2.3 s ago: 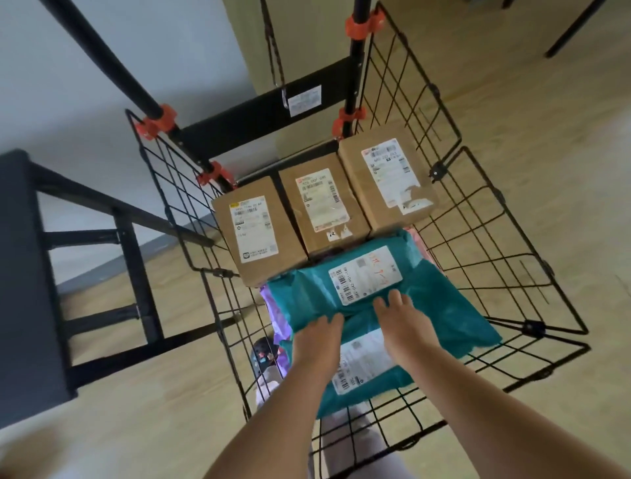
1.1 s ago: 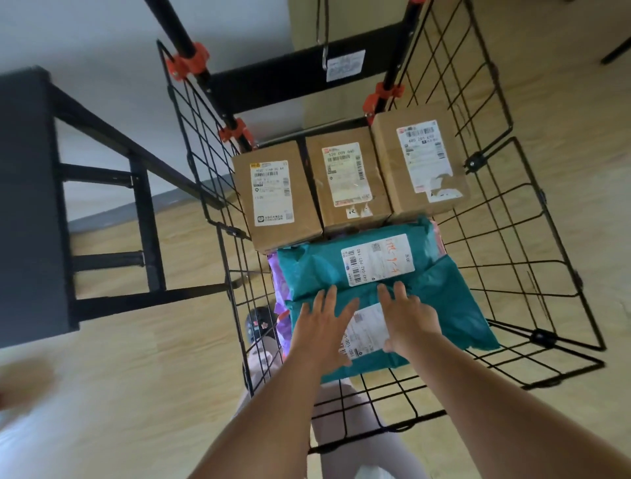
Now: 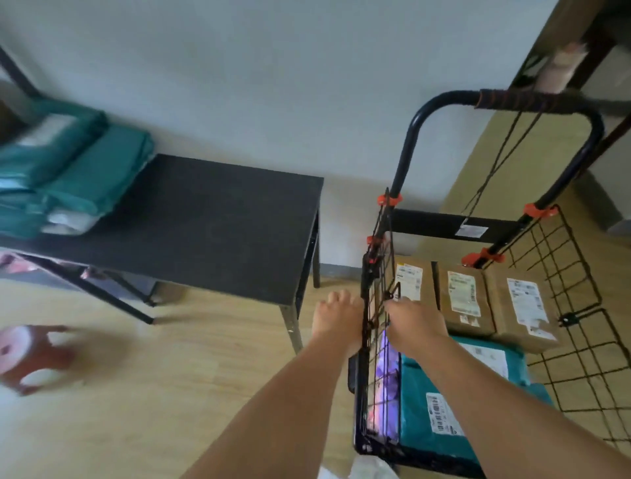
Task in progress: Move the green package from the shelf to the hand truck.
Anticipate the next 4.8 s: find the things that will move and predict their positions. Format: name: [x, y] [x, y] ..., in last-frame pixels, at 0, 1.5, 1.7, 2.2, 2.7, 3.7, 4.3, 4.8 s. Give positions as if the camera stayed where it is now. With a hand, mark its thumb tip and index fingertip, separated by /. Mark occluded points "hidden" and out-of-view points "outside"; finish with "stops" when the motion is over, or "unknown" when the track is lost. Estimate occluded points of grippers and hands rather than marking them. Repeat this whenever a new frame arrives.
thick green mailer package: [104, 170] [104, 170] [104, 170] [104, 170] [106, 162] [136, 185] [168, 190] [236, 238]
left hand: [348, 324]/[356, 297] [67, 237]/[63, 221] [68, 216]/[67, 205] [56, 178]/[62, 167] [79, 169]/[87, 156] [112, 187]/[127, 182] [159, 175]/[170, 195] [235, 223]/[240, 234]
right hand: [391, 321]/[387, 313] [96, 220]/[104, 211] [97, 204]/[104, 194] [95, 177]/[114, 166] [88, 174]/[120, 164] [115, 191]/[151, 174] [150, 183]/[172, 186] [221, 254]/[238, 244]

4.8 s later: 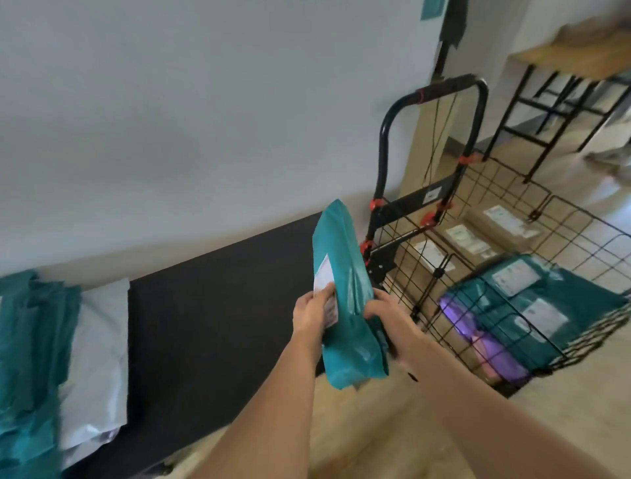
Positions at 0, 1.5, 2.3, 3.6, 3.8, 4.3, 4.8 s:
thick green mailer package: [345, 296] [537, 279] [495, 287] [487, 282] stops
left hand: [334, 284]/[333, 294] [517, 268]/[494, 260] [497, 283]/[486, 261] [490, 254]/[476, 240] [480, 256]/[464, 240] [420, 306]/[401, 290] [332, 436]/[306, 406]
right hand: [360, 316]/[355, 299] [543, 273]/[540, 280] [514, 280]/[502, 259] [504, 238]/[496, 233] [491, 239]/[482, 235] [434, 282]/[423, 275] [351, 391]/[340, 376]

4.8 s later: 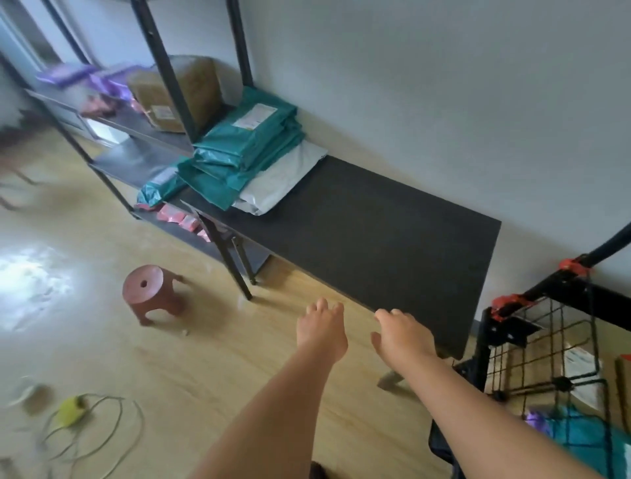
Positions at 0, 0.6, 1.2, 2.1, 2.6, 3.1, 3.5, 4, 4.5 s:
left hand: [334, 330]/[339, 301] [262, 280]/[264, 256] [256, 200]/[256, 188] [234, 129]/[230, 122] [239, 133]/[232, 128] [234, 127]/[231, 127] [233, 129]/[231, 128] [235, 135]/[231, 132] [241, 118]/[232, 113]
right hand: [372, 326]/[375, 314] [299, 263]/[301, 257] [288, 190]/[289, 187] [258, 139]/[267, 137] [254, 129]/[258, 135] [250, 125]/[255, 127] [250, 125]/[263, 115] [249, 127]/[250, 134] [270, 135]/[276, 129]

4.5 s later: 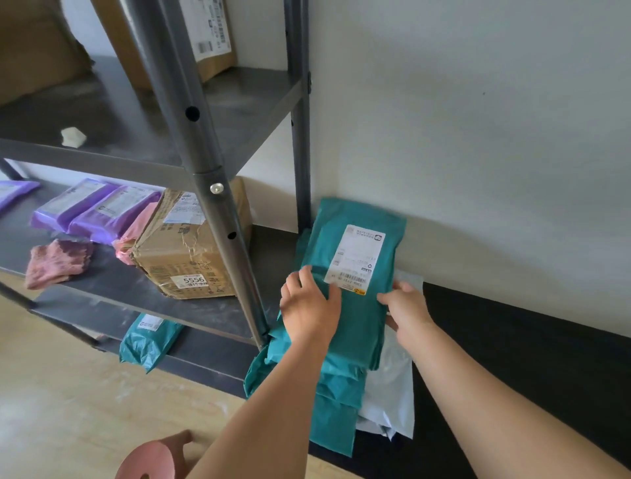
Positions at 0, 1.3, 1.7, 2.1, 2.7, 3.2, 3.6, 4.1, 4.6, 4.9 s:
green mailer package with yellow-marked label: [347, 283] outside outside outside outside outside outside outside outside outside
left hand: [330, 281]/[307, 268] outside outside outside outside outside outside outside outside outside
right hand: [380, 300]/[379, 283] outside outside outside outside outside outside outside outside outside

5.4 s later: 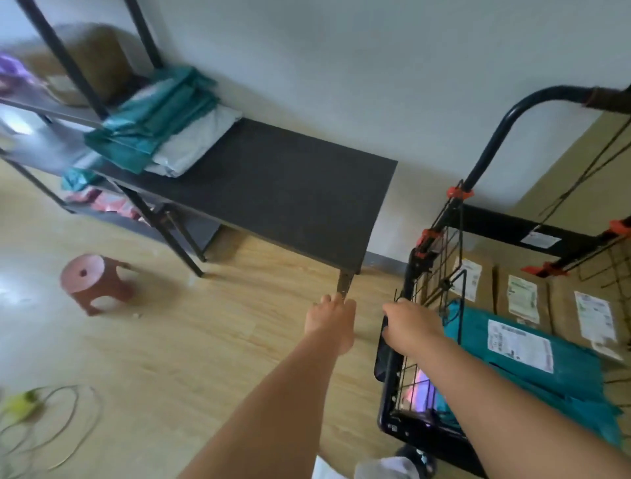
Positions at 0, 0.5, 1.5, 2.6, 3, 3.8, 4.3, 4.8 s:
green mailer package with barcode label: [153, 104] [153, 104] [153, 104] [153, 104] [156, 108] [193, 108] [253, 140] [331, 217]
left hand: [341, 326]/[349, 302] [229, 314]/[237, 286] [171, 185]/[169, 171] [136, 103]/[135, 97] [143, 103]/[133, 98] [168, 82]/[164, 87] [238, 110]/[234, 107] [325, 184]/[322, 170]
right hand: [390, 324]/[386, 313] [268, 302]/[269, 281] [192, 173]/[195, 170] [162, 98]/[182, 99] [160, 96]/[159, 89] [193, 96]/[196, 97] [254, 127]/[261, 131] [342, 217]/[349, 221]

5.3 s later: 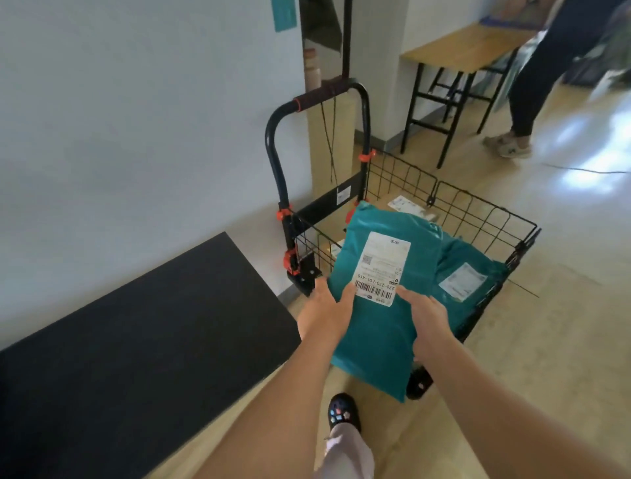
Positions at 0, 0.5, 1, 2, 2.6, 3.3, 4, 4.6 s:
green mailer package with barcode label: [380, 298] [421, 247] [430, 245] [451, 297] [447, 304] [440, 302] [440, 302] hidden
left hand: [349, 280]/[330, 279] [398, 223]/[381, 221] [416, 219]/[405, 209] [433, 279]/[424, 269] [433, 299]/[421, 281] [423, 281]/[413, 272] [379, 310]/[359, 295] [302, 476]/[276, 454]
right hand: [392, 289]/[396, 288] [433, 237]/[436, 239] [459, 225]/[471, 195] [460, 267]/[435, 255] [466, 280]/[436, 270] [447, 261]/[429, 258] [395, 280]/[385, 280] [322, 418]/[314, 414]

